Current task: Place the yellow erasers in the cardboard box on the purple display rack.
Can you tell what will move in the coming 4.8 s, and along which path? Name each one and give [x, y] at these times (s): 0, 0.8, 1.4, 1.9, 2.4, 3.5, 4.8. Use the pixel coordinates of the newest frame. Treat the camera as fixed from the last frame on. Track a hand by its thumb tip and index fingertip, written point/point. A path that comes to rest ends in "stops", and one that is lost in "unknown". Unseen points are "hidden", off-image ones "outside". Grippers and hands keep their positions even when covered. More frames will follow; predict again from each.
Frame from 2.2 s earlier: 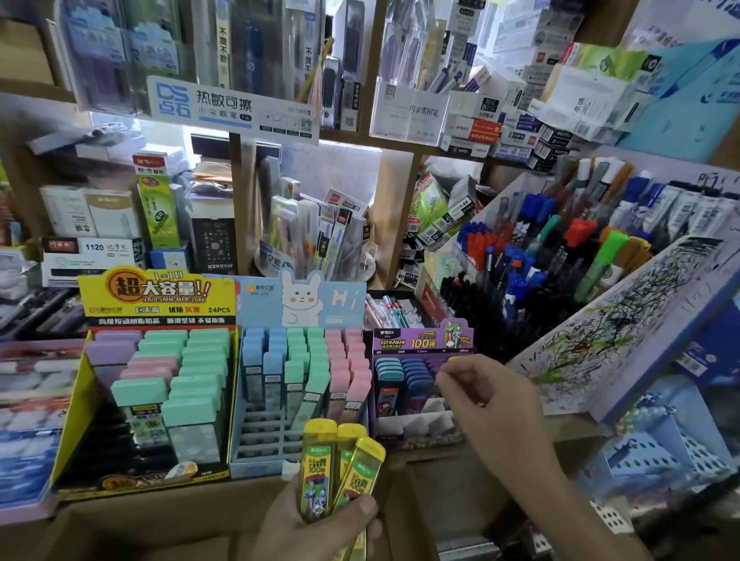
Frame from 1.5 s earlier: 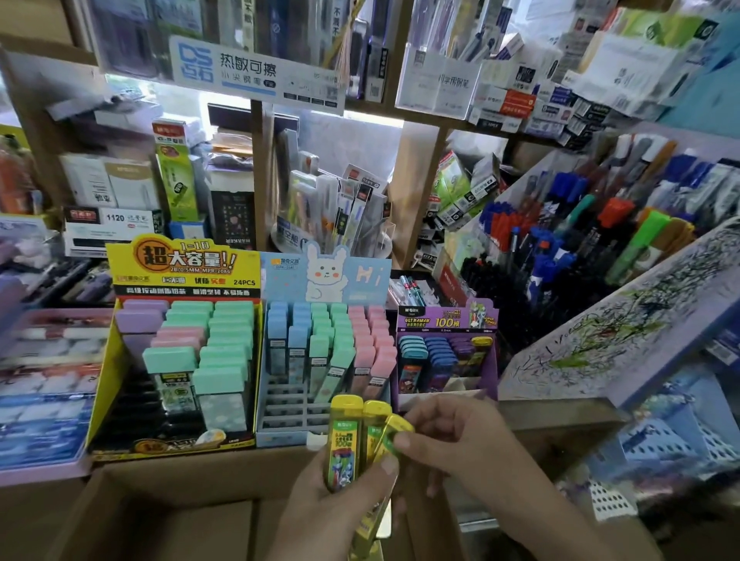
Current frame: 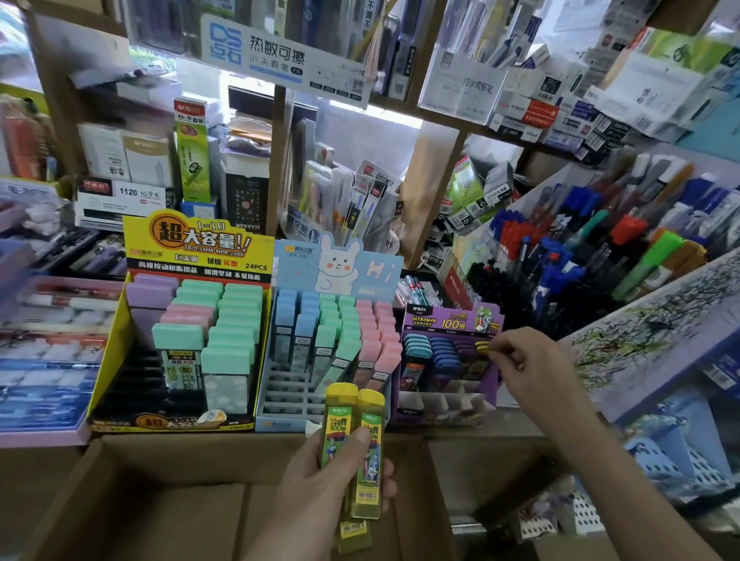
yellow eraser pack: [368, 455] [388, 465] [481, 400] [497, 356] [482, 366] [489, 361] [489, 361]
yellow eraser pack: [336, 430] [360, 437] [326, 427] [340, 439] [353, 449] [401, 445] [483, 374]
yellow eraser pack: hidden hidden [352, 444] [362, 443] [371, 442] [370, 450] [372, 471]
left hand: [371, 436]/[369, 435] [388, 444]/[386, 432] [348, 416]/[364, 448] unknown
right hand: [493, 354]/[489, 352] [392, 416]/[390, 401] [493, 378]/[491, 368] [518, 343]/[511, 336] [497, 354]/[495, 345] [416, 401]/[418, 399] [497, 366]/[494, 353]

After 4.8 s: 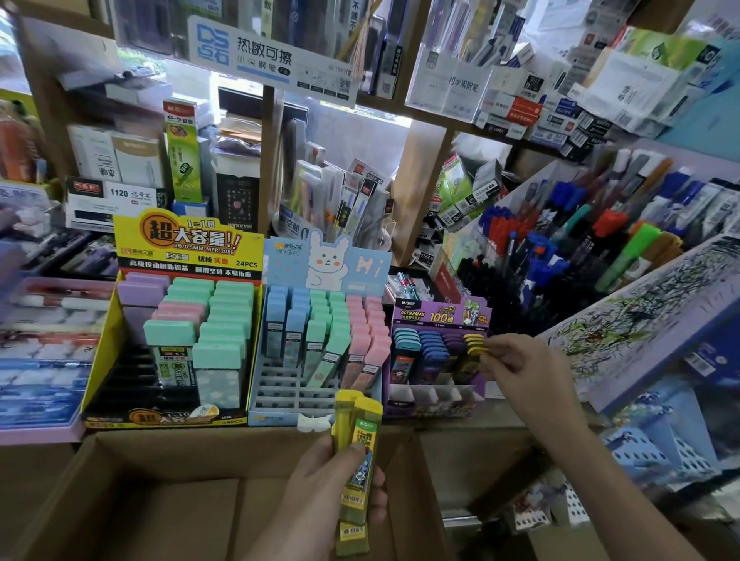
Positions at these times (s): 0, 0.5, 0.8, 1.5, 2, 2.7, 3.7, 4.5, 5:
yellow eraser pack: [361, 459] [372, 458] [377, 460] [498, 373] [479, 360] [472, 369] [479, 367] stops
yellow eraser pack: [345, 422] [350, 430] [353, 429] [350, 451] [353, 453] [363, 450] [395, 431] [501, 360] [476, 371]
yellow eraser pack: [353, 534] [352, 535] [352, 536] [348, 536] [349, 538] [349, 496] [349, 476] stops
left hand: [363, 446]/[370, 452] [374, 449]/[378, 445] [383, 450]/[388, 444] [355, 445]/[373, 452] [356, 457]/[375, 455] [367, 458]/[377, 451] [403, 457]/[385, 436] [367, 458]/[377, 448] [366, 459]/[378, 448]
right hand: [484, 357]/[482, 345] [466, 366]/[466, 351] [402, 402]/[396, 391] [516, 356]/[512, 349] [502, 349]/[499, 340] [492, 363]/[490, 342] [410, 393]/[394, 391] [516, 357]/[514, 343] [482, 370]/[488, 352]

